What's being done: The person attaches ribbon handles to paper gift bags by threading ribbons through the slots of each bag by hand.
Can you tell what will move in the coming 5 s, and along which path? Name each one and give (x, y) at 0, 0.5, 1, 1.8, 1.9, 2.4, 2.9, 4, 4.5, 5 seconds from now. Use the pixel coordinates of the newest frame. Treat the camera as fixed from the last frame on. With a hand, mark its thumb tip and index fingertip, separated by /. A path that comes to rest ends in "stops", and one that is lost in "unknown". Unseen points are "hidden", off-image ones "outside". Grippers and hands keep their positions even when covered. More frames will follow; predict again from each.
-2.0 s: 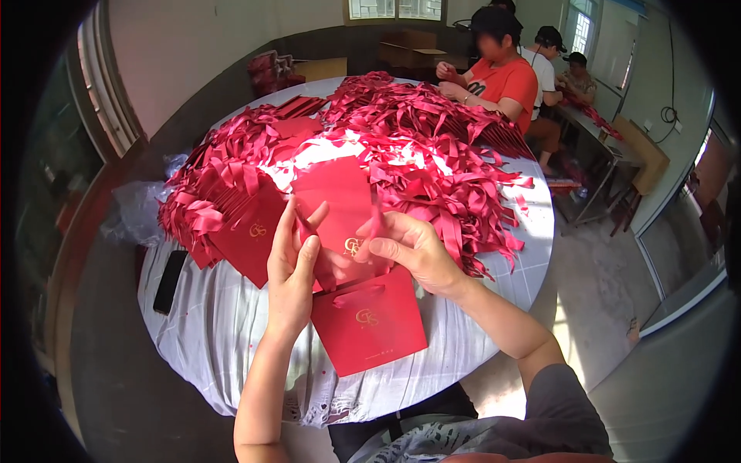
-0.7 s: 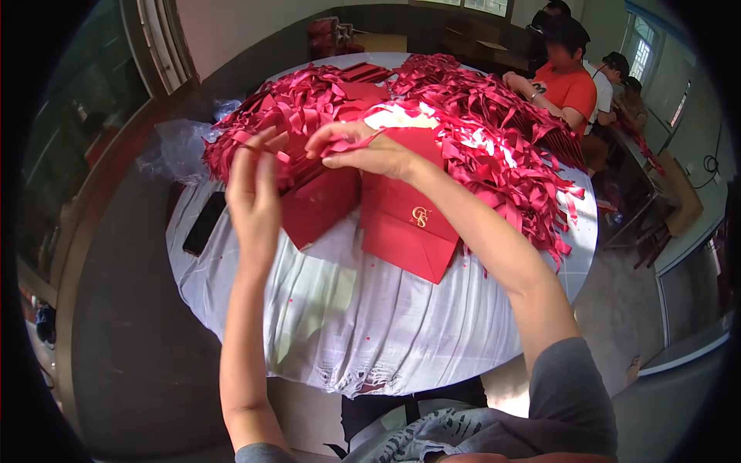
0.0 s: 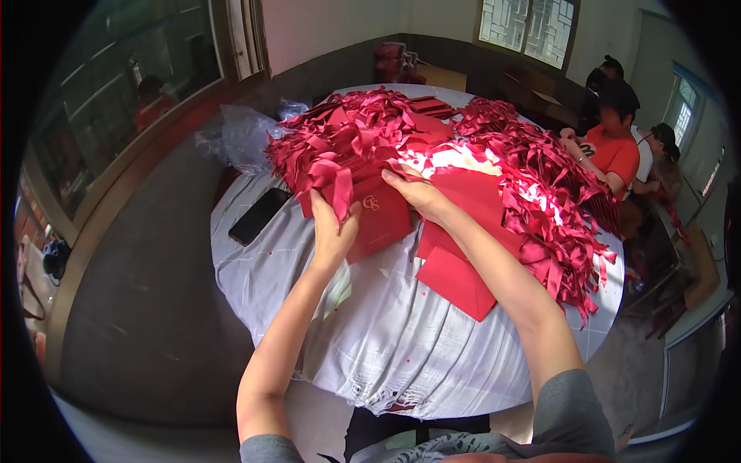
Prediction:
red paper gift bag with gold logo: (373, 218) (383, 215) (396, 218) stops
red paper gift bag with gold logo: (465, 264) (465, 264) (464, 263) (499, 298) (502, 299) (493, 308) (478, 307) (461, 282) stops
red satin ribbon: hidden hidden hidden hidden hidden hidden hidden (557, 306) (545, 338) (538, 346)
left hand: (357, 204)/(316, 175) (371, 205)/(312, 175) (359, 177)/(319, 151) (285, 227)/(284, 219) (355, 241)/(370, 226) (452, 293)/(482, 277) (451, 312)/(464, 302) (423, 268)/(425, 260) stops
right hand: (381, 171)/(383, 165) (425, 191)/(432, 169) (490, 258)/(501, 240) (524, 285)/(521, 269) (527, 288)/(524, 269) (515, 304)/(515, 286) (508, 331)/(516, 322) (562, 286)/(564, 278) (539, 313)/(538, 302) (510, 304)/(512, 302)

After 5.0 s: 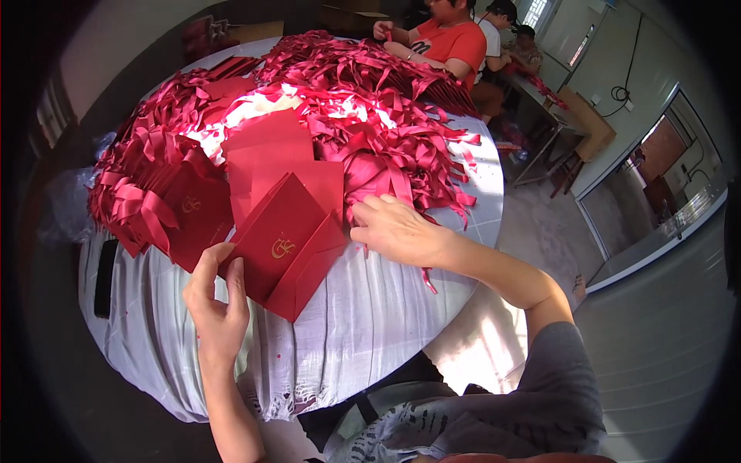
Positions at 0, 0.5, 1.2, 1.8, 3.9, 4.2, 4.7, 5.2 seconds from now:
red paper gift bag with gold logo: (285, 249) (286, 253) (321, 244) (314, 262) (309, 270) (323, 264) (332, 246) (333, 238)
red satin ribbon: (425, 272) (437, 264) (418, 261) (318, 247) (357, 292) (370, 288) (343, 302) (311, 278)
left hand: (235, 262)/(233, 249) (230, 264)/(224, 249) (259, 242)/(266, 228) (264, 249)/(274, 235) (293, 269)/(280, 237) (294, 272)/(288, 251) (300, 277)/(295, 261) (298, 269)/(289, 256)
right hand: (370, 241)/(371, 238) (364, 233)/(368, 224) (367, 220)/(355, 212) (306, 246)/(303, 238) (311, 233)/(308, 226) (318, 245)/(325, 242) (286, 208)/(287, 207) (238, 156)/(235, 164)

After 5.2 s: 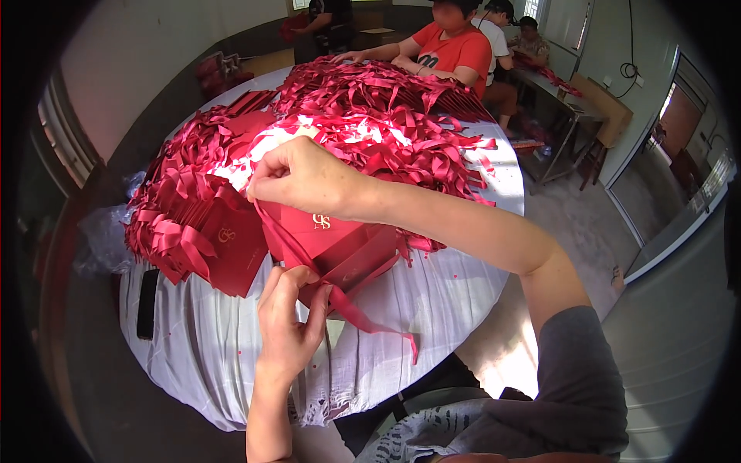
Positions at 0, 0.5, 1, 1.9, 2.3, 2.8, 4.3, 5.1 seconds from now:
red paper gift bag with gold logo: (350, 257) (328, 280) (339, 258) (344, 257) (343, 268) (350, 273) (376, 269) (369, 269)
red satin ribbon: (333, 294) (329, 299) (356, 276) (390, 232) (361, 276) (383, 272) (391, 307) (347, 229)
left hand: (322, 288)/(311, 276) (304, 272)/(289, 261) (300, 274)/(299, 244) (324, 234)/(326, 212) (327, 238)/(331, 221) (342, 248)/(345, 229) (357, 261)/(357, 246) (345, 255)/(341, 243)
right hand: (258, 194)/(256, 200) (305, 246)/(328, 241) (398, 286)/(396, 288) (474, 204)/(457, 197) (375, 248)/(365, 253) (364, 246)/(364, 256) (359, 254)/(362, 251) (331, 179)/(327, 187)

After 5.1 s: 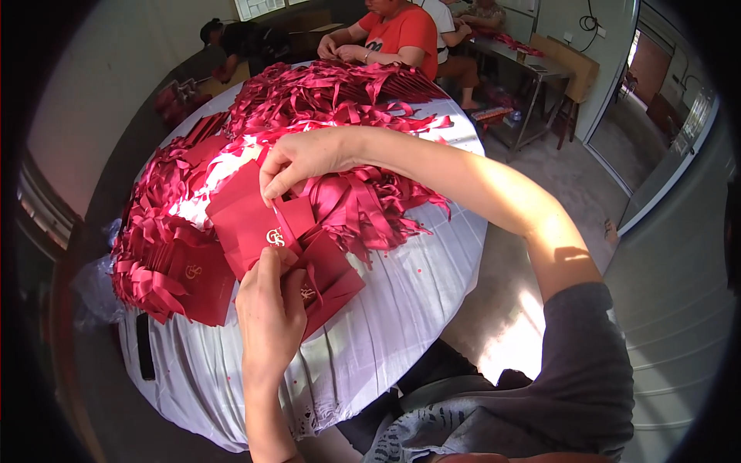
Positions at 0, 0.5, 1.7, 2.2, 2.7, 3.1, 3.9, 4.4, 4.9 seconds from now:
red paper gift bag with gold logo: (320, 284) (316, 285) (312, 296) (320, 311) (327, 320) (337, 327) (348, 329) (348, 336) (350, 336)
red satin ribbon: (295, 245) (301, 251) (291, 254) (294, 307) (303, 289) (311, 298) (324, 298) (321, 307) (324, 307)
left hand: (295, 273)/(286, 264) (295, 275)/(287, 266) (290, 271)/(280, 260) (259, 282)/(278, 294) (267, 270)/(266, 280) (279, 282)/(278, 286) (288, 288)/(264, 278) (391, 329)/(383, 286) (394, 330)/(389, 289)
right hand: (269, 200)/(269, 208) (299, 244)/(285, 246) (278, 234)/(299, 232) (291, 246)/(304, 241) (292, 257)/(308, 259) (290, 270)/(310, 267) (305, 262)/(321, 258) (301, 259)/(308, 248) (296, 257)/(302, 245)

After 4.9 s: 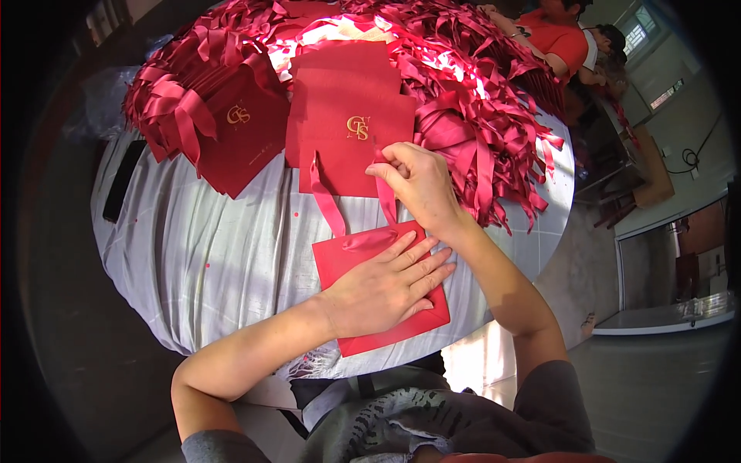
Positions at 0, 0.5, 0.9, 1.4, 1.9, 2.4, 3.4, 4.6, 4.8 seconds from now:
red paper gift bag with gold logo: (380, 287) (382, 290) (381, 292) (385, 285) (386, 213) (351, 238) (391, 233) (380, 209) (375, 209)
red satin ribbon: (368, 240) (371, 243) (372, 244) (388, 197) (361, 147) hidden hidden (385, 142) (383, 141)
left hand: (430, 305)/(451, 263) (431, 309)/(453, 269) (430, 309)/(455, 270) (373, 242)/(377, 228) (336, 185)/(351, 155) (305, 188)/(333, 184) (336, 202)/(362, 173) (316, 193)/(323, 177) (313, 194)/(321, 177)
right hand: (371, 169)/(384, 161) (385, 187)/(379, 176) (381, 184)/(372, 174) (400, 156)/(396, 148) (384, 189)/(361, 178) (372, 206)/(361, 170) (414, 205)/(425, 189) (487, 215)/(482, 208) (471, 233)/(472, 223)

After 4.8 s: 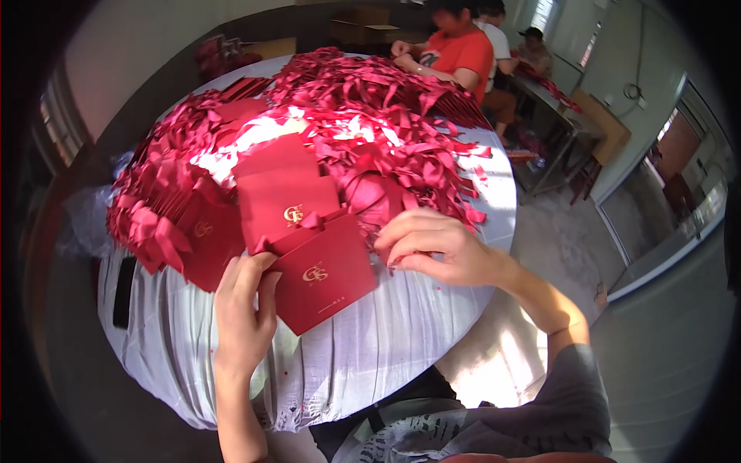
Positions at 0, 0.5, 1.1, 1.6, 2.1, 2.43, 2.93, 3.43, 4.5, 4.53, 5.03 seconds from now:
red paper gift bag with gold logo: (318, 275) (307, 276) (316, 277) (319, 275) (317, 269) (323, 273) (331, 291) (340, 295) (344, 275) (343, 276) (339, 283)
red satin ribbon: (308, 222) (302, 218) (299, 214) (307, 215) (301, 220) (307, 218) (288, 253) (285, 257) (338, 233) (337, 232) (332, 231)
red satin ribbon: (396, 257) (321, 268) (315, 264) (322, 275) (327, 283) (324, 273) (346, 308) (370, 308) (316, 296) (318, 297) (327, 304)
left hand: (270, 277)/(271, 263) (263, 270)/(269, 250) (269, 268)/(279, 249) (285, 280)/(281, 253) (291, 285)/(289, 262) (290, 283)/(292, 258) (301, 293)/(289, 268) (315, 299)/(302, 284) (300, 295)/(300, 258) (300, 295)/(303, 259) (297, 294)/(293, 252)
right hand: (401, 269)/(398, 262) (301, 268)/(304, 269) (303, 266)/(311, 269) (304, 274)/(317, 275) (308, 280)/(322, 280) (305, 276)/(318, 271) (309, 263)/(320, 258) (302, 262)/(303, 264) (332, 291)/(338, 287) (330, 299)/(338, 297) (351, 327)/(362, 324)

